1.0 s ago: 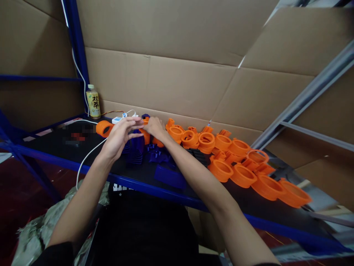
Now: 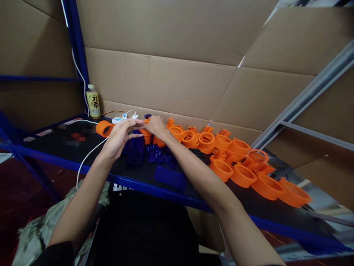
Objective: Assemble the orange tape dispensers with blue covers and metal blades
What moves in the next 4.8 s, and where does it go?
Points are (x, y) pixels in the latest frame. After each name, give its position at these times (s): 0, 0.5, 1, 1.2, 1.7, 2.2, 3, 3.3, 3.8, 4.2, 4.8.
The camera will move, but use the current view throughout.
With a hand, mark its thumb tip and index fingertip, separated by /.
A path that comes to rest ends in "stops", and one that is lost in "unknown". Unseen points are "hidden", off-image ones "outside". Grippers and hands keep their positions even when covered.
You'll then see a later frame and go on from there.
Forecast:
orange tape dispenser body: (158, 141) (158, 141) (158, 141) (158, 141) (160, 136) (161, 132) (164, 113) hidden (153, 143) (158, 155) (168, 175)
left hand: (136, 121)/(143, 121) (138, 122)/(145, 122) (137, 121)/(143, 122) (135, 121)/(141, 122) (138, 122)/(144, 122) (139, 122)/(145, 123) (136, 121)/(144, 123) (138, 118)/(144, 118) (141, 118)/(150, 119) (153, 127)/(156, 131) (174, 150)/(174, 151)
right hand: (142, 122)/(148, 122) (143, 122)/(149, 121) (153, 116)/(156, 118) (160, 132)/(161, 130) (163, 139)/(160, 136) (162, 132)/(162, 133) (161, 116)/(162, 116) (162, 121)/(162, 119) (161, 166)/(154, 161) (193, 160)/(189, 158) (199, 170)/(196, 173)

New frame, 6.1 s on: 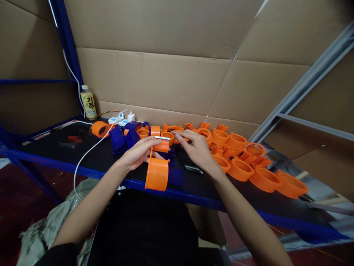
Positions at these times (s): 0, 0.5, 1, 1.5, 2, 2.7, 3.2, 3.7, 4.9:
orange tape dispenser body: (158, 165) (151, 158) (152, 160) (151, 160) (152, 161) (159, 168) (155, 162) (141, 154) (150, 164)
serrated metal blade: (162, 137) (154, 132) (156, 133) (155, 132) (157, 134) (160, 138) (155, 134) (145, 124) (157, 130)
black plastic roller: hidden hidden hidden hidden (186, 147) (171, 143) (156, 138) (146, 129) (157, 135)
small blue side cap: hidden hidden hidden hidden hidden hidden hidden (164, 151) (167, 141)
left hand: (163, 140)/(166, 140) (155, 135)/(159, 133) (157, 136)/(159, 134) (156, 136)/(157, 134) (157, 137)/(159, 135) (165, 143)/(164, 140) (159, 137)/(158, 135) (145, 127)/(146, 129) (156, 131)/(162, 135)
right hand: (176, 137)/(171, 135) (172, 162)/(172, 159) (176, 162)/(172, 161) (188, 153)/(184, 151) (186, 149)/(184, 147) (175, 144)/(173, 141) (165, 142)/(156, 138) (166, 149)/(161, 147) (167, 146)/(165, 132)

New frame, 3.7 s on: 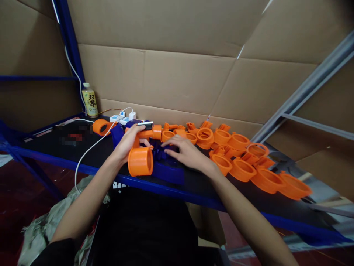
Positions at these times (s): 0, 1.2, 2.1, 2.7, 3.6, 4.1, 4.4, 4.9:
orange tape dispenser body: (142, 153) (150, 163) (155, 170) (162, 177) (167, 168) (138, 134) (149, 104) (159, 124)
orange tape dispenser body: hidden hidden hidden hidden hidden hidden (169, 110) (189, 106)
serrated metal blade: (145, 123) (157, 129) (162, 137) (167, 141) (152, 129) (113, 105) (137, 95) hidden
black plastic roller: (147, 127) (157, 134) (164, 141) (166, 146) (154, 132) (117, 108) (140, 95) hidden
small blue side cap: (164, 150) (168, 140) (172, 143) (177, 151) (165, 136) (127, 110) (143, 93) hidden
left hand: (146, 125)/(147, 128) (157, 130)/(163, 134) (164, 139)/(166, 140) (172, 149)/(170, 145) (151, 135)/(155, 134) (120, 109)/(121, 109) (148, 104)/(138, 90) (154, 128)/(162, 118)
right hand: (166, 148)/(161, 146) (168, 145)/(165, 131) (170, 148)/(170, 136) (178, 157)/(177, 142) (158, 125)/(162, 131) (156, 120)/(157, 121) (171, 111)/(175, 103) (188, 112)/(194, 101)

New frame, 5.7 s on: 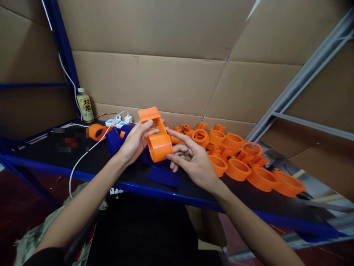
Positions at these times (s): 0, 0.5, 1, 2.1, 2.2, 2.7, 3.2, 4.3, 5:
orange tape dispenser body: (157, 137) (157, 149) (146, 156) (157, 180) (157, 178) (154, 171) (156, 170) (142, 159) (149, 169)
serrated metal blade: hidden hidden (187, 169) (168, 150) (164, 147) (162, 143) (161, 143) (145, 131) (157, 136)
black plastic roller: hidden hidden hidden hidden hidden (181, 147) (183, 144) (147, 135) (156, 141)
small blue side cap: hidden hidden hidden hidden hidden hidden hidden (169, 158) (170, 146)
left hand: (153, 119)/(160, 116) (149, 130)/(161, 129) (147, 131)/(153, 130) (171, 158)/(170, 152) (169, 155)/(169, 151) (163, 147)/(165, 146) (163, 146)/(164, 145) (145, 133)/(148, 137) (154, 136)/(158, 138)
right hand: (167, 154)/(167, 129) (169, 164)/(161, 155) (193, 167)/(189, 167) (171, 150)/(171, 150) (169, 147)/(168, 148) (181, 148)/(179, 144) (181, 146)/(179, 143) (171, 159)/(169, 157) (173, 149)/(171, 147)

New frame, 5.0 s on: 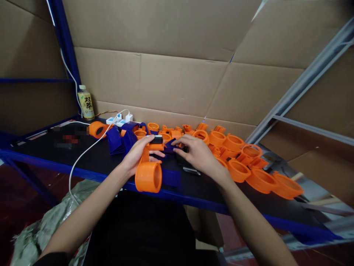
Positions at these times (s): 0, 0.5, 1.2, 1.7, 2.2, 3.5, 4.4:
orange tape dispenser body: (149, 168) (153, 175) (159, 186) (163, 184) (165, 190) (167, 191) (168, 187)
serrated metal blade: (158, 136) hidden hidden (167, 147) (172, 150) (171, 151) (192, 172)
black plastic roller: (157, 140) (162, 144) (170, 151) (169, 151) (171, 156) (171, 157) (171, 159)
small blue side cap: (170, 146) (172, 146) (182, 154) (177, 153) (181, 162) (181, 165) (181, 170)
left hand: (155, 136)/(159, 138) (159, 137)/(166, 142) (167, 143)/(177, 148) (170, 150)/(170, 149) (178, 159)/(174, 155) (178, 161)/(174, 153) (178, 167)/(173, 154)
right hand: (174, 149)/(171, 147) (172, 152)/(170, 137) (179, 156)/(179, 145) (176, 158)/(176, 147) (180, 168)/(183, 155) (182, 168)/(183, 159) (184, 171)/(184, 160)

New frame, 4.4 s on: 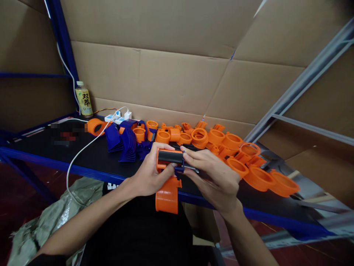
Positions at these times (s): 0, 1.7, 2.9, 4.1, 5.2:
orange tape dispenser body: (167, 185) (155, 144) (170, 159) (162, 162) (167, 163)
serrated metal blade: (191, 169) hidden hidden (146, 210) (144, 211)
black plastic roller: (170, 157) hidden hidden hidden (174, 164)
small blue side cap: (180, 167) hidden (159, 141) (160, 146) (163, 169)
curved blue cover: hidden (188, 153) (178, 151) (174, 160) (174, 176)
left hand: (177, 164)/(173, 151) (136, 121)/(146, 121) (162, 142)/(162, 135) (169, 152)/(166, 134) (176, 183)/(180, 157)
right hand: (184, 168)/(183, 157) (184, 155)/(179, 137) (172, 155)/(173, 137) (184, 155)/(184, 151) (150, 211)/(143, 211)

